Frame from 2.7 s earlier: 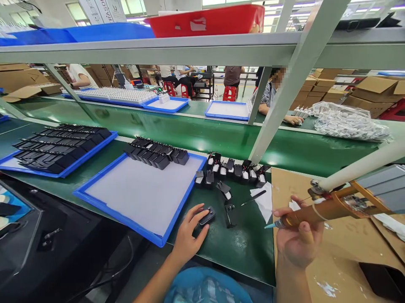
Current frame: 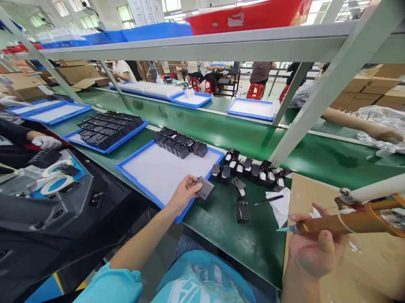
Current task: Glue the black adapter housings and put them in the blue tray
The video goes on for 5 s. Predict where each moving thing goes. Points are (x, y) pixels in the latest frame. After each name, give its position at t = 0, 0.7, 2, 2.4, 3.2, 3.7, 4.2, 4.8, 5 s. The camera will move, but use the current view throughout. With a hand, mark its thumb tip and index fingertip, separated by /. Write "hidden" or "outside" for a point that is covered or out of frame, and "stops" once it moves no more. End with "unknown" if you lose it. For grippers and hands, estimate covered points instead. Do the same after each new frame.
gold glue dispenser gun: (349, 222) (346, 221) (345, 220) (328, 218) (303, 205) (300, 205) (295, 205) (306, 208) (312, 210)
black adapter housing: (204, 188) (201, 147) stops
black adapter housing: hidden hidden (219, 204) (216, 209) (221, 218) (221, 217) (225, 218) (216, 213) (217, 210)
left hand: (201, 182)/(196, 181) (204, 153)/(201, 149) (225, 223)/(228, 202) (211, 206)/(214, 201) (225, 224)/(225, 211) (226, 222)/(224, 207) (234, 225)/(229, 207) (219, 220)/(220, 205) (219, 206)/(223, 196)

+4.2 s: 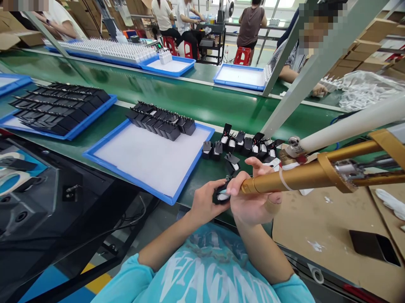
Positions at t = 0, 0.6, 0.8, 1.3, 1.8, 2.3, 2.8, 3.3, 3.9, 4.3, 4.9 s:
gold glue dispenser gun: (304, 176) (311, 177) (315, 178) (321, 180) (321, 179) (325, 182) (334, 178) (334, 178) (329, 180) (313, 180) (313, 181)
black adapter housing: (221, 194) (211, 191) (212, 188) (214, 191) (218, 192) (199, 170) (180, 128) (180, 135) stops
black adapter housing: (207, 148) (207, 148) (207, 148) (207, 148) (207, 148) (207, 148) (207, 148) (208, 148) (215, 194) (215, 196) (218, 199)
left hand: (229, 199)/(224, 184) (214, 196)/(214, 182) (214, 183)/(217, 173) (219, 192)/(223, 188) (220, 194)/(220, 188) (197, 164)/(199, 159) (183, 134)/(183, 124) (211, 160)/(214, 141) (213, 190)/(215, 177) (218, 202)/(216, 189) (223, 204)/(222, 192)
right hand: (277, 192)/(259, 172) (300, 192)/(280, 165) (304, 193)/(285, 169) (308, 194)/(294, 171) (309, 193)/(294, 173) (317, 196)/(303, 172) (319, 195)/(309, 173) (318, 196)/(311, 176) (311, 195)/(301, 174) (285, 195)/(277, 167) (288, 196)/(278, 168)

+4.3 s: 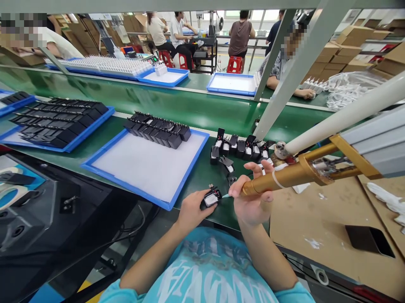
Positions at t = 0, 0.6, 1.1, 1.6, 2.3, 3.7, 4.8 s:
gold glue dispenser gun: (292, 175) (292, 175) (281, 172) (284, 170) (299, 172) (303, 172) hidden
black adapter housing: (211, 199) (213, 201) (216, 197) (210, 196) (211, 198) (194, 174) (190, 136)
left hand: (215, 205)/(212, 192) (219, 206)/(218, 194) (222, 202)/(220, 186) (214, 202)/(214, 187) (218, 199)/(223, 191) (192, 164)/(196, 162) (187, 111)/(176, 100)
right hand: (269, 190)/(262, 166) (272, 191)/(263, 166) (260, 188)/(251, 164) (272, 188)/(259, 163) (285, 188)/(275, 170) (294, 187)/(287, 168) unknown

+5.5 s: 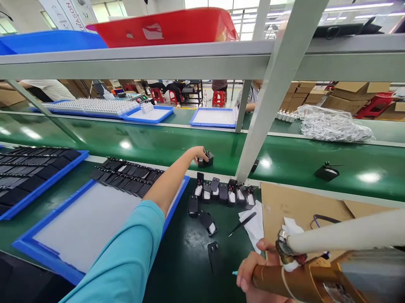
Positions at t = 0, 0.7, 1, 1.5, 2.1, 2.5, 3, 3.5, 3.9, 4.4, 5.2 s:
gold glue dispenser gun: (304, 282) (302, 277) (298, 269) (298, 263) (295, 273) (297, 273) (298, 279) (270, 280) (264, 276) (262, 279) (248, 291)
black adapter housing: (206, 159) (182, 177) (180, 213) (198, 213) stops
black adapter housing: (254, 166) (254, 166) (254, 166) (254, 166) (219, 165) (191, 164) (176, 288) (179, 283) (178, 296) (176, 300) (182, 293)
left hand: (209, 157)/(206, 156) (186, 180)/(190, 164) (183, 217)/(189, 196) (199, 224)/(205, 199) (222, 163)/(215, 151) (195, 169)/(194, 150) (182, 289)/(199, 249) (192, 274)/(189, 246) (194, 281)/(189, 263) (193, 286)/(190, 266) (201, 280)/(197, 256)
right hand: outside/(259, 247) (295, 298)/(262, 246) (285, 293)/(272, 256) (284, 285)/(277, 256) (287, 297)/(273, 256) (287, 295)/(272, 253) (279, 302)/(271, 262) (245, 301)/(236, 257) (239, 302)/(231, 242) outside/(233, 246) outside/(216, 265)

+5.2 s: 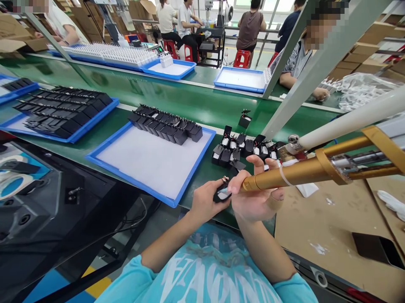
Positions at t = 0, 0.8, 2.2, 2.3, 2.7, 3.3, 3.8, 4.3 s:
gold glue dispenser gun: (299, 173) (315, 174) (313, 177) (313, 175) (315, 176) stops
black adapter housing: (222, 193) (213, 184) (209, 186) (210, 187) (210, 182) (210, 186) (214, 185) (214, 186)
left hand: (229, 196)/(227, 182) (213, 186)/(219, 178) (201, 171)/(211, 163) (201, 172)/(211, 162) (213, 185)/(206, 168) (209, 191)/(213, 182) (211, 190)/(217, 182) (213, 192)/(216, 183)
right hand: (283, 188)/(267, 164) (301, 188)/(288, 165) (301, 188)/(293, 169) (299, 188)/(292, 168) (301, 189)/(294, 168) (303, 190)/(294, 168) (303, 187)/(294, 165) (302, 187)/(294, 165)

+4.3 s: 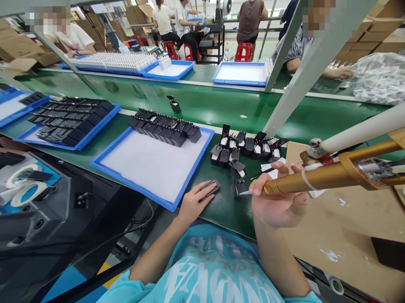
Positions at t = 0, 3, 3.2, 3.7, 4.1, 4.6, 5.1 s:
gold glue dispenser gun: (320, 178) (309, 184) (315, 177) (319, 175) (308, 179) (306, 180) (299, 179)
black adapter housing: (212, 189) (127, 130) stops
black adapter housing: (175, 105) (169, 91) (171, 140) (209, 204) (220, 207) (214, 207) (218, 204)
left hand: (212, 194)/(214, 185) (170, 102)/(162, 73) (184, 167)/(193, 141) (211, 203)/(218, 181) (223, 203)/(221, 187) (220, 204)/(221, 190) (227, 201)/(226, 187)
right hand: (302, 192)/(292, 168) (310, 199)/(298, 172) (300, 189)/(292, 164) (293, 193)/(291, 172) (280, 197)/(277, 173) (280, 196)/(268, 172) (275, 197)/(268, 165)

